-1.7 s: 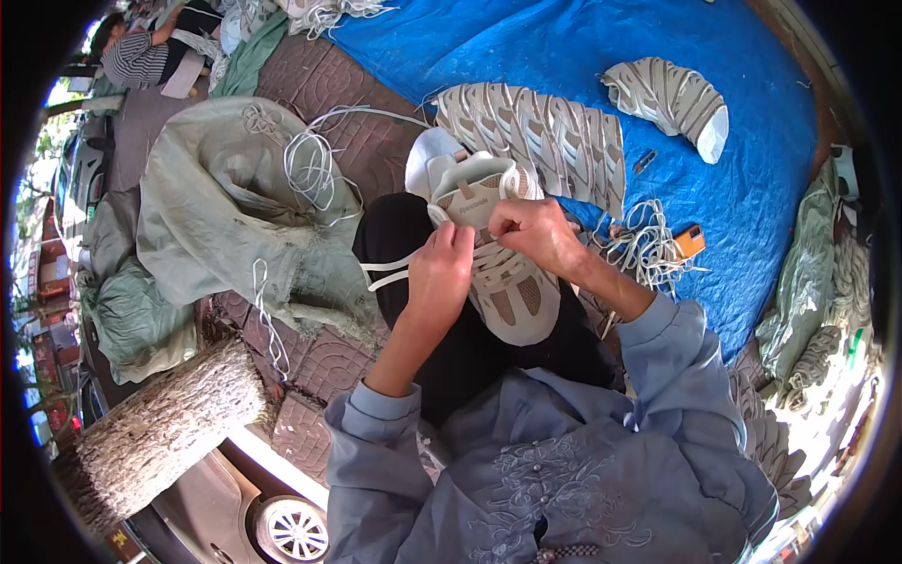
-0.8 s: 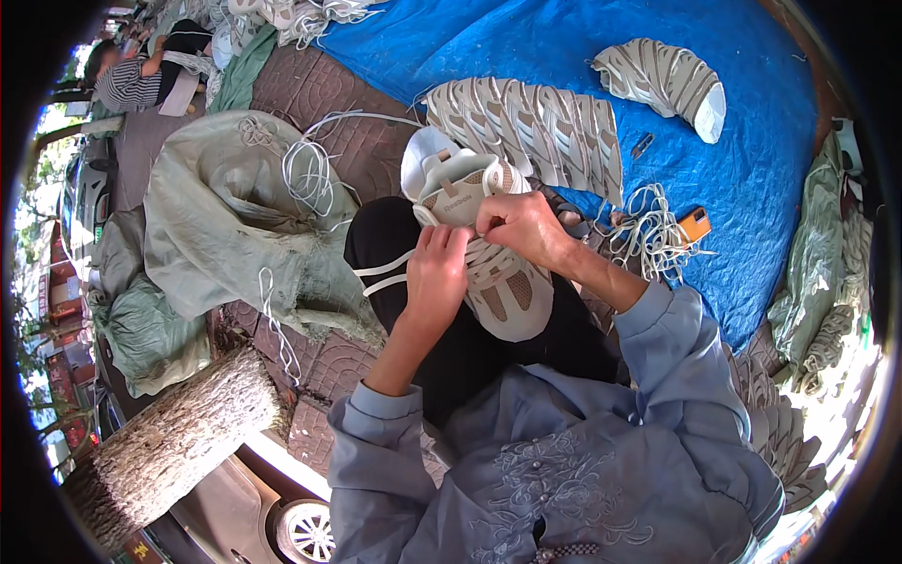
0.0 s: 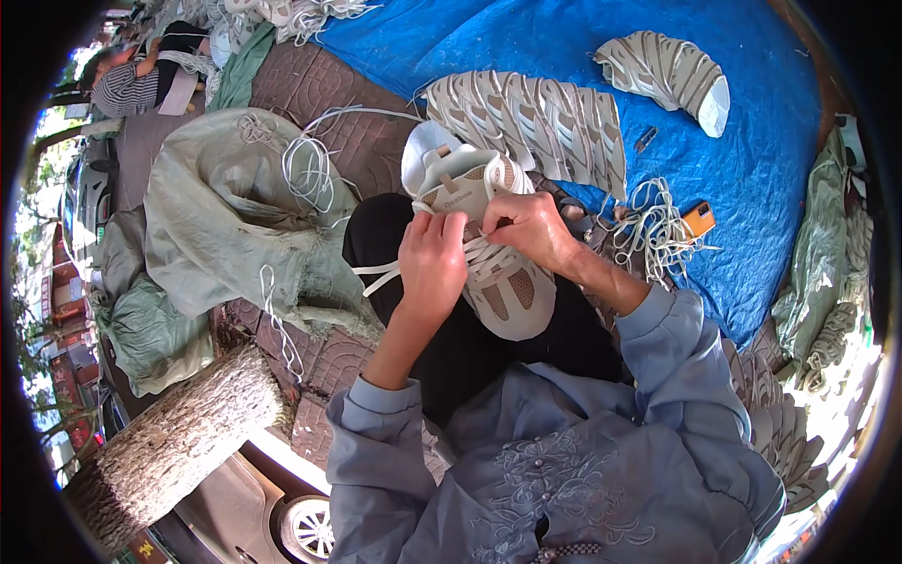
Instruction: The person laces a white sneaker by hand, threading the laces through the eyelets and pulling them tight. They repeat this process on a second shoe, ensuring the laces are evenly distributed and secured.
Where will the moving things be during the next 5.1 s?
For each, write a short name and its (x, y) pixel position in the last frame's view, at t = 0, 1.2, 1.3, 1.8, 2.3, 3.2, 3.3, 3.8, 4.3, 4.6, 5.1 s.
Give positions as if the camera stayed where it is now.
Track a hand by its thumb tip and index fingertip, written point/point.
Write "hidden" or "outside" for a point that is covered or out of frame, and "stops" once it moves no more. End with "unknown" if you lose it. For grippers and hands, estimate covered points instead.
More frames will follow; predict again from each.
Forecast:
white and beige sneaker upper: (493, 258) (490, 255) (489, 256) (492, 256) (494, 262) (494, 257) (497, 257) (496, 250) (498, 249) (496, 241) (495, 239)
flat white shoelace: (483, 255) (480, 251) (485, 253) (483, 254) (486, 258) (486, 256) (490, 257) (496, 248) (493, 247) (488, 234) (485, 231)
left hand: (453, 235)/(461, 221) (449, 229)/(449, 219) (459, 230)/(457, 222) (455, 233)/(452, 232) (459, 239)/(456, 236) (461, 240)/(456, 233) (462, 240)/(459, 234) (464, 235)/(461, 226) (458, 222)/(457, 215) (452, 223)/(450, 220) (417, 216)/(417, 212)
right hand: (493, 237)/(492, 230) (469, 213)/(456, 205) (479, 216)/(463, 206) (476, 221)/(459, 210) (483, 231)/(451, 209) (466, 219)/(444, 202) (471, 216)/(456, 203) (495, 204)/(488, 201) (484, 198)/(472, 192) (500, 179)/(485, 178) (532, 149)/(518, 148)

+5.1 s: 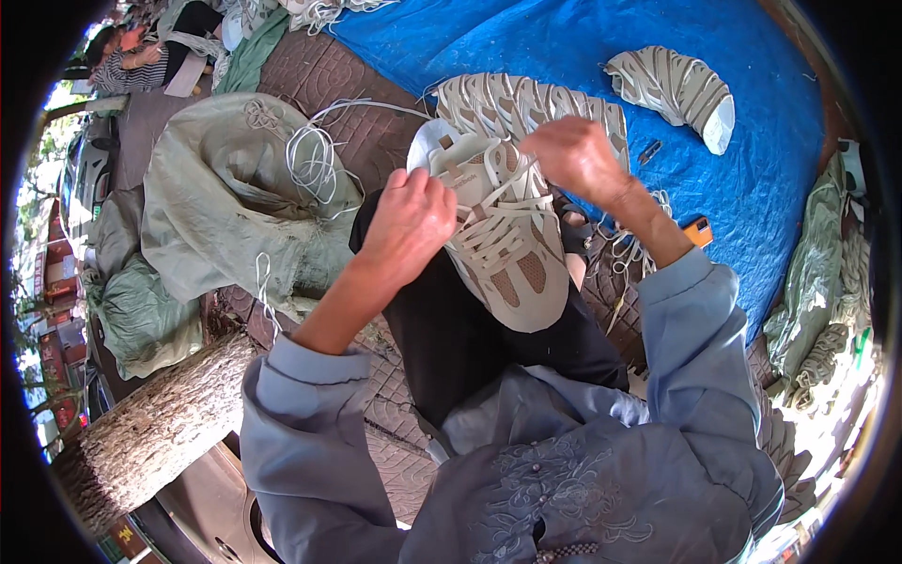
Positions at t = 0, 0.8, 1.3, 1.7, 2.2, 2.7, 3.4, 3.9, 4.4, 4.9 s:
left hand: (426, 211)/(426, 207) (289, 228)/(287, 223) (227, 308)/(228, 307) (248, 302)/(248, 300) (254, 308)/(255, 308) (264, 304)/(264, 302) (231, 315)/(231, 314) (212, 320)/(212, 318) (174, 314)/(174, 317) (200, 299)/(200, 302)
right hand: (544, 152)/(531, 151) (558, 116)/(549, 116) (535, 147)/(521, 140) (522, 242)/(529, 228) (532, 167)/(519, 163) (515, 181)/(491, 170) (523, 194)/(498, 174) (507, 206)/(481, 189) (508, 200)/(499, 195) (673, 79)/(666, 74)

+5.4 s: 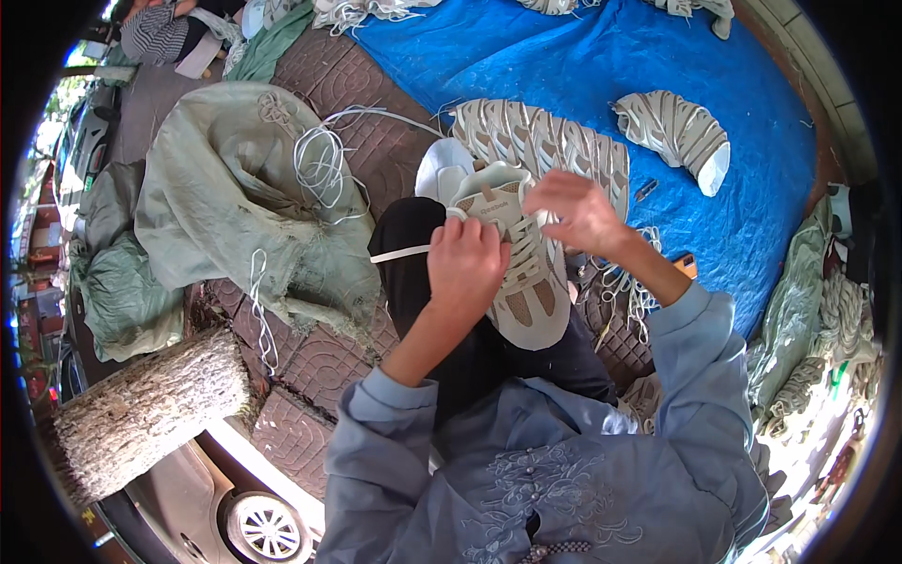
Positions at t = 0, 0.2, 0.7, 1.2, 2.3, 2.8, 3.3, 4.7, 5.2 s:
flat white shoelace: (519, 251) (518, 256) (511, 256) (506, 261) (528, 252) (506, 250) (504, 255) (501, 253) (500, 269)
left hand: (497, 246)/(490, 242) (493, 236)/(488, 238) (480, 244)/(486, 237) (478, 256)/(484, 245) (507, 239)/(518, 204) (461, 250)/(465, 226) (456, 248)/(456, 244) (184, 297)/(184, 289) (453, 241)/(454, 239)
right hand: (547, 219)/(536, 210) (526, 224)/(515, 220) (543, 205)/(539, 202) (545, 207)/(546, 204) (561, 174)/(562, 172) (576, 164)/(579, 169) (639, 123)/(635, 116) (814, 165)/(808, 155) (484, 237)/(482, 236)

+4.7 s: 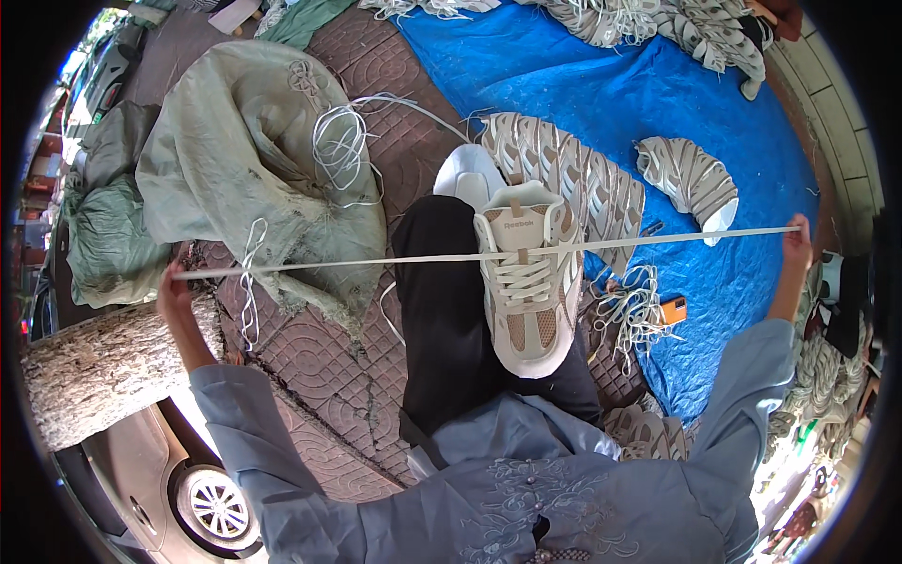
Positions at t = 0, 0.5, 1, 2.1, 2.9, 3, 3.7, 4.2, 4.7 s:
flat white shoelace: (523, 269) (515, 285) (514, 303) (509, 288) (520, 286) (524, 285) (524, 288) (521, 285) (528, 272)
left hand: (166, 266)/(167, 257) (472, 251)/(474, 249) (481, 288)/(490, 276) (473, 276)/(471, 276) (522, 249)/(515, 250) (523, 248)/(516, 250) (528, 255)/(527, 259) (529, 254)/(524, 256) (481, 257)/(479, 269)
right hand: (802, 223)/(799, 214) (503, 253)/(501, 251) (517, 299)/(512, 298) (539, 292)/(534, 287) (548, 282)/(548, 277) (550, 275)/(550, 270) (549, 266)/(548, 265) (546, 264)/(549, 258) (546, 271)/(545, 259)

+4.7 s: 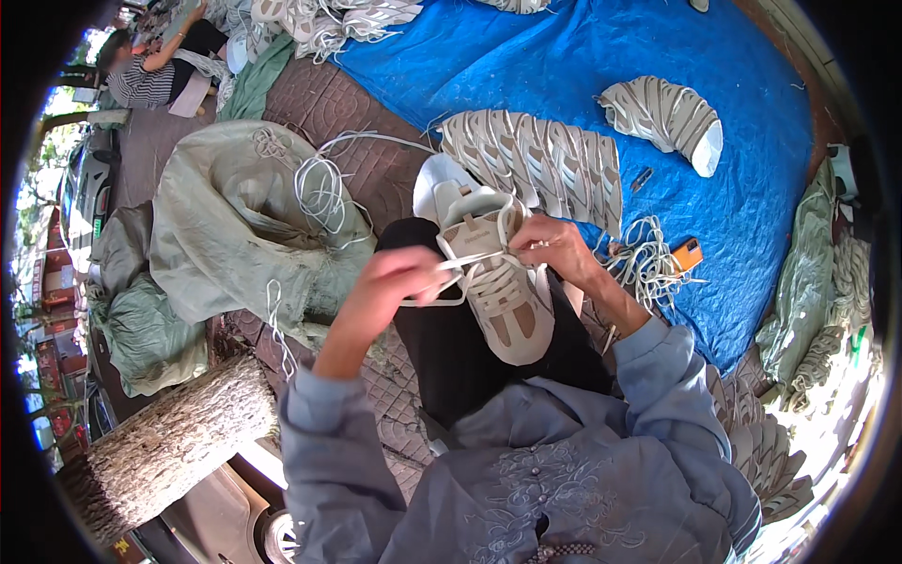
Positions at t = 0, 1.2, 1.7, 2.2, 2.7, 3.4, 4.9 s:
left hand: (433, 279)/(438, 288) (274, 268)/(271, 257) (466, 270)/(464, 258) (458, 252)/(455, 244) (214, 315)/(207, 298) (221, 308)/(222, 303) (469, 274)/(466, 268)
right hand: (521, 263)/(517, 251) (706, 82)/(697, 80) (526, 256)/(520, 249) (530, 246)/(529, 246) (527, 246)/(526, 244) (730, 93)/(721, 90) (490, 282)/(509, 274)

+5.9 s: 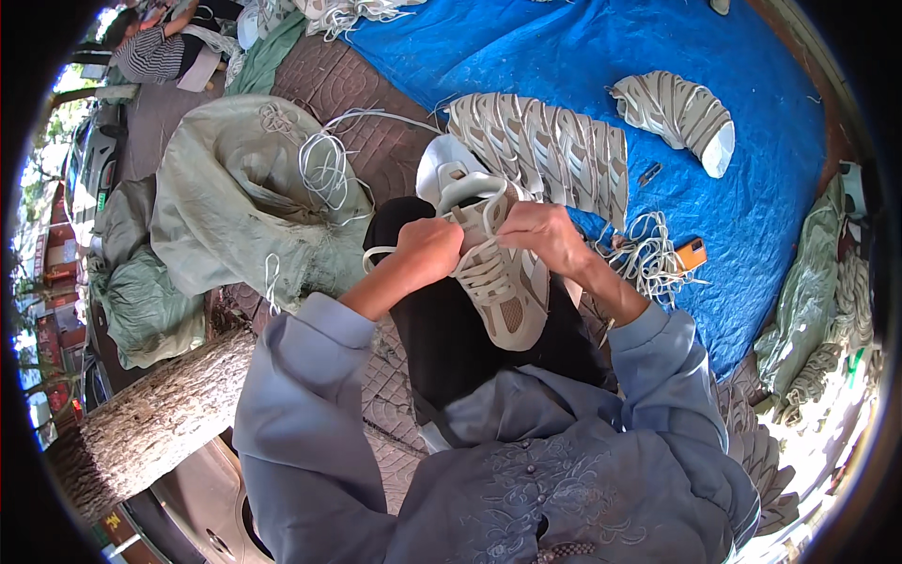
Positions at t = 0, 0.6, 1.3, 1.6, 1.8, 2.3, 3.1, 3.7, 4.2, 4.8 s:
white and beige sneaker upper: (498, 268) (501, 265) (506, 267) (502, 268) (496, 261) (495, 225) (488, 257) (499, 273) (500, 273) (500, 260)
flat white shoelace: (485, 265) (490, 261) (496, 267) (487, 264) (481, 252) (477, 231) (480, 245) (475, 262) (477, 261) (491, 251)
left hand: (452, 253)/(446, 251) (474, 216)/(474, 213) (495, 227)/(500, 226) (468, 243)/(469, 245) (423, 267)/(433, 269) (443, 249)/(457, 247) (291, 237)/(290, 224) (442, 233)/(439, 231) (456, 247)/(452, 244) (460, 240)/(457, 237)
right hand: (505, 246)/(501, 239) (521, 227)/(523, 223) (519, 234)/(523, 228) (510, 239)/(510, 227) (510, 244)/(508, 227) (460, 271)/(451, 259) (651, 113)/(636, 110) (492, 265)/(486, 260) (490, 260)/(482, 255) (526, 219)/(517, 216)

